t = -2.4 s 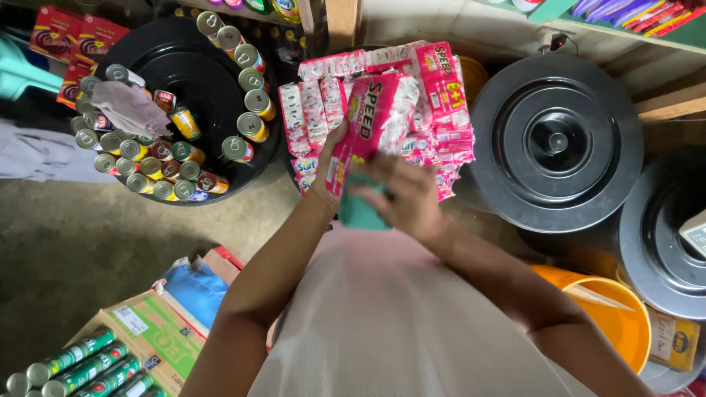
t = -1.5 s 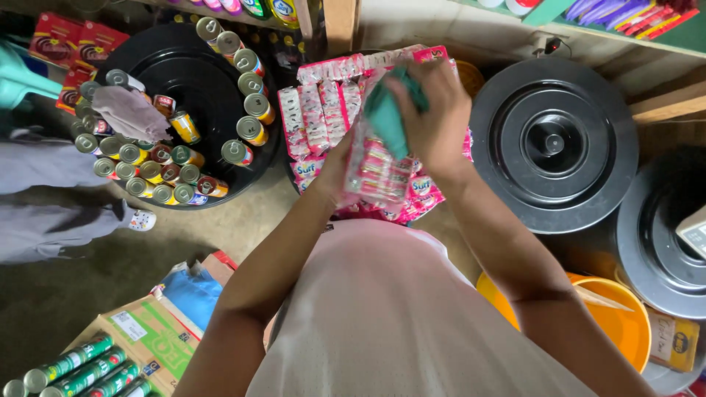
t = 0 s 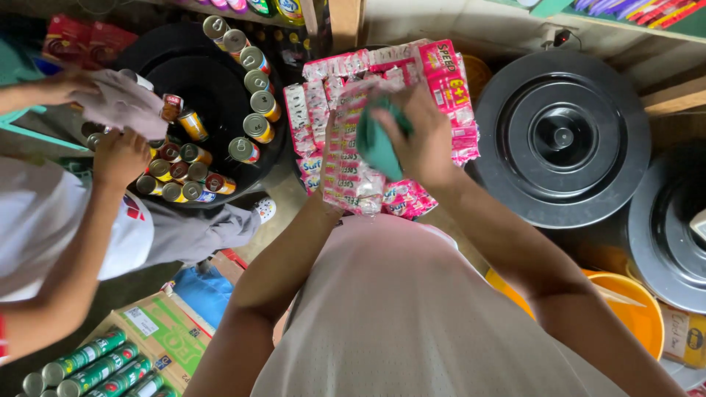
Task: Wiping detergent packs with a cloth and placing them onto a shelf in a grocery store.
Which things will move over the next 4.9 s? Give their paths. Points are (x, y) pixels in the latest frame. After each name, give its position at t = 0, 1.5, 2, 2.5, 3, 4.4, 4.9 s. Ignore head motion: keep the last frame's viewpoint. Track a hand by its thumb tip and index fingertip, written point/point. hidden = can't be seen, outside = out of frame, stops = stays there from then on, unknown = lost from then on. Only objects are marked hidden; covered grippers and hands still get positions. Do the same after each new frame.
teal cloth: (381, 138) (448, 104) (422, 118) (434, 111) hidden (379, 166) (379, 166)
pink Speed detergent pack: (355, 149) (367, 112) (392, 151) (396, 151) (396, 159) (493, 36) hidden
left hand: (315, 112)/(369, 101) (317, 94)/(373, 88) (400, 180)/(400, 111) (397, 195)/(403, 123) (399, 197)/(419, 124) (458, 118)/(460, 27) unknown
right hand: (370, 124)/(380, 104) (463, 77)/(470, 71) (412, 83)/(424, 68) (432, 81)/(437, 71) (413, 163)/(426, 146) (511, 122)/(521, 49) unknown

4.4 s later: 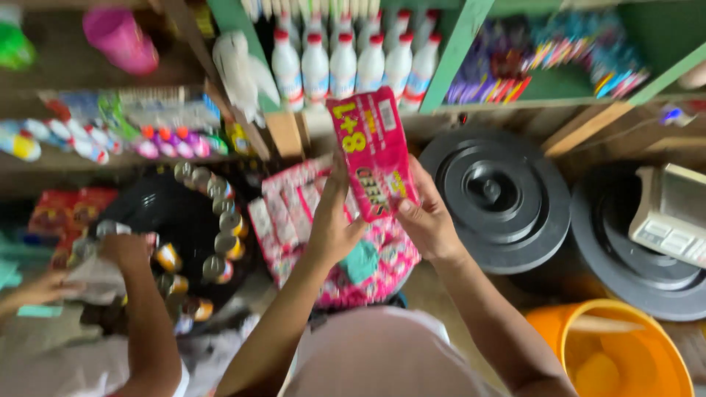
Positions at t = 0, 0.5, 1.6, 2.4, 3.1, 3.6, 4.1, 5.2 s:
teal cloth: (360, 260) (360, 260) (360, 260) (360, 260) (360, 260) (364, 233) (411, 242) (388, 219)
pink Speed detergent pack: (373, 154) outside outside hidden hidden hidden hidden hidden
pink Speed detergent pack: (377, 165) (377, 165) (377, 165) (377, 165) (377, 165) (377, 165) (371, 141) (365, 204)
left hand: (378, 208)/(349, 155) (366, 38)/outside outside outside (292, 191)/(295, 183) (293, 232)/(290, 221) (370, 157)/(345, 142) (334, 192)/(358, 182)
right hand: (403, 204)/(396, 156) (397, 66)/outside outside outside (359, 231)/(351, 217) (358, 222)/(360, 193) (417, 218)/(416, 207) (391, 172)/(390, 166)

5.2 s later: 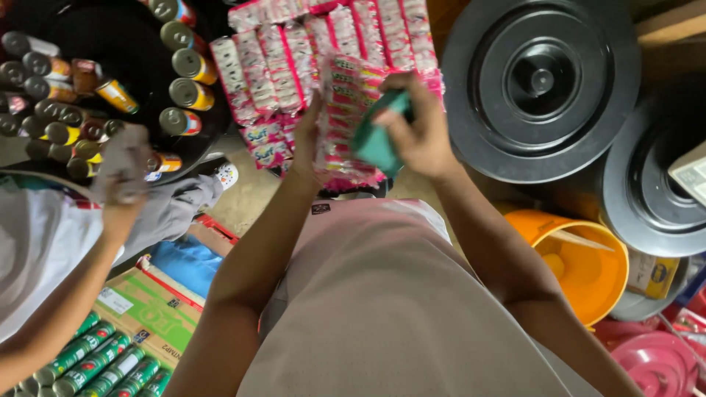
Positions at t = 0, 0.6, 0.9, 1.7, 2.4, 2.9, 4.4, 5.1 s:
teal cloth: (379, 135) (308, 191) (347, 86) (332, 160) (342, 147) (440, 89) (348, 81) (390, 118)
pink Speed detergent pack: (351, 119) (304, 116) (327, 165) (312, 147) (299, 133) (301, 130) (310, 143) (323, 130)
left hand: (313, 92)/(349, 84) (297, 96)/(329, 87) (325, 113)/(359, 115) (312, 98)/(343, 86) (291, 83)/(342, 79) (290, 85)/(335, 83) (314, 88)/(349, 92) (311, 74)/(359, 68)
right hand: (389, 96)/(393, 81) (286, 187)/(290, 157) (324, 60)/(347, 40) (322, 136)/(331, 121) (323, 132)/(340, 110) (451, 48)/(438, 66) (341, 37)/(363, 32) (403, 55)/(392, 65)

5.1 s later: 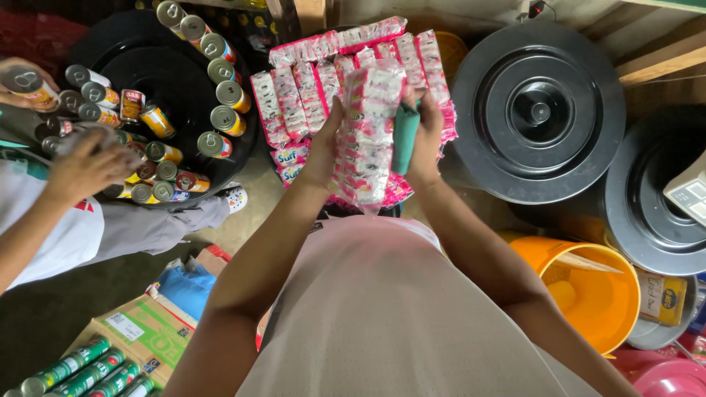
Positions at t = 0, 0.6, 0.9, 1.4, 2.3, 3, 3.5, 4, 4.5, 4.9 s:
teal cloth: (405, 138) (359, 183) (374, 108) (390, 92) (350, 187) (394, 143) (357, 186) (363, 165) (364, 149) (444, 122)
pink Speed detergent pack: (367, 135) (353, 136) (358, 141) (358, 140) (378, 126) (363, 144) (354, 120) (347, 121) (372, 112) (359, 123)
left hand: (336, 100)/(376, 97) (315, 99)/(367, 98) (333, 109)/(375, 104) (335, 112)/(368, 103) (343, 115)/(369, 103) (341, 118)/(361, 104) (324, 100)/(375, 96) (319, 98)/(336, 101) (358, 106)/(383, 98) (349, 113)/(362, 89)
right hand: (416, 86)/(405, 95) (347, 156)/(361, 140) (360, 74)/(379, 68) (383, 49)/(403, 50) (327, 170)/(339, 154) (376, 120)/(389, 114) (342, 184)/(351, 166) (351, 153)/(361, 140) (346, 131)/(355, 116) (454, 86)/(448, 96)

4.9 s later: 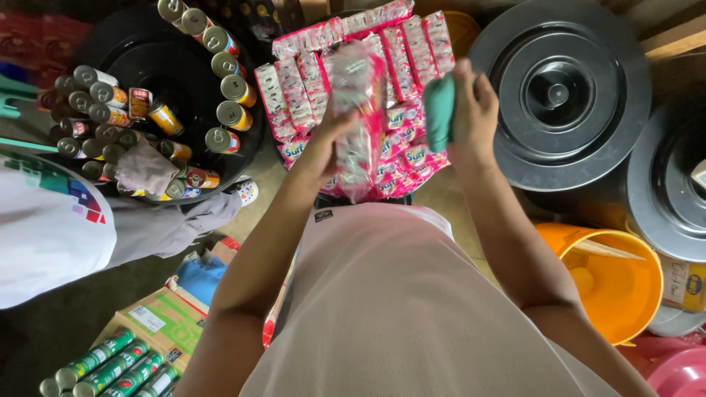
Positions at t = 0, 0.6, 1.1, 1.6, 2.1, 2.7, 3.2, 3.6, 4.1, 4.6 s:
teal cloth: (439, 112) (414, 142) (409, 154) (432, 129) (423, 121) (399, 131) stops
pink Speed detergent pack: (357, 119) (368, 148) (364, 155) (391, 161) (387, 157) (323, 123) (348, 140) (375, 121) (391, 145) (445, 172)
left hand: (345, 110)/(359, 84) (388, 183)/(393, 112) (384, 186)/(390, 124) (389, 192)/(397, 128) (384, 186)/(389, 124) (266, 98)/(342, 82) (298, 97)/(362, 84) (370, 141)/(365, 84) (355, 82)/(421, 101) (398, 107)/(453, 141)
right hand: (453, 72)/(448, 83) (382, 111)/(398, 106) (385, 122)/(400, 118) (412, 95)/(427, 102) (409, 88)/(423, 99) (413, 130)/(420, 123) (408, 127)/(382, 116) (347, 168)/(390, 85) (419, 97)/(453, 34) (478, 137)/(474, 132)

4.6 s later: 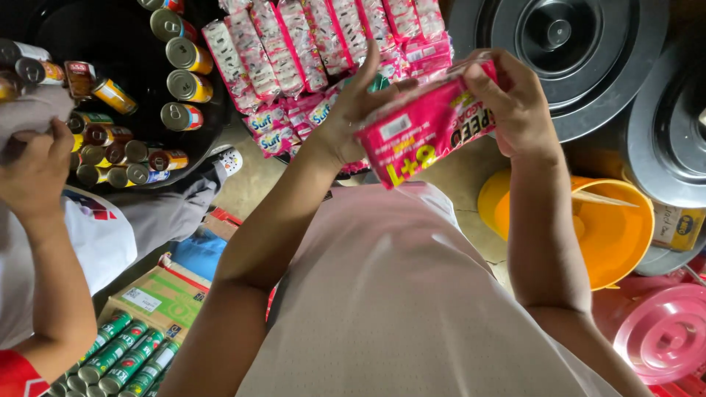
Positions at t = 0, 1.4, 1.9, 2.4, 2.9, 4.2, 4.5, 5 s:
pink Speed detergent pack: (428, 121) (431, 26) (383, 52) outside hidden hidden hidden hidden
left hand: (369, 45)/(437, 83) (403, 46)/(424, 18) (347, 50)/(371, 45) outside unknown
right hand: (465, 76)/(460, 70) (470, 96)/(476, 61) (402, 121)/(424, 41) outside unknown

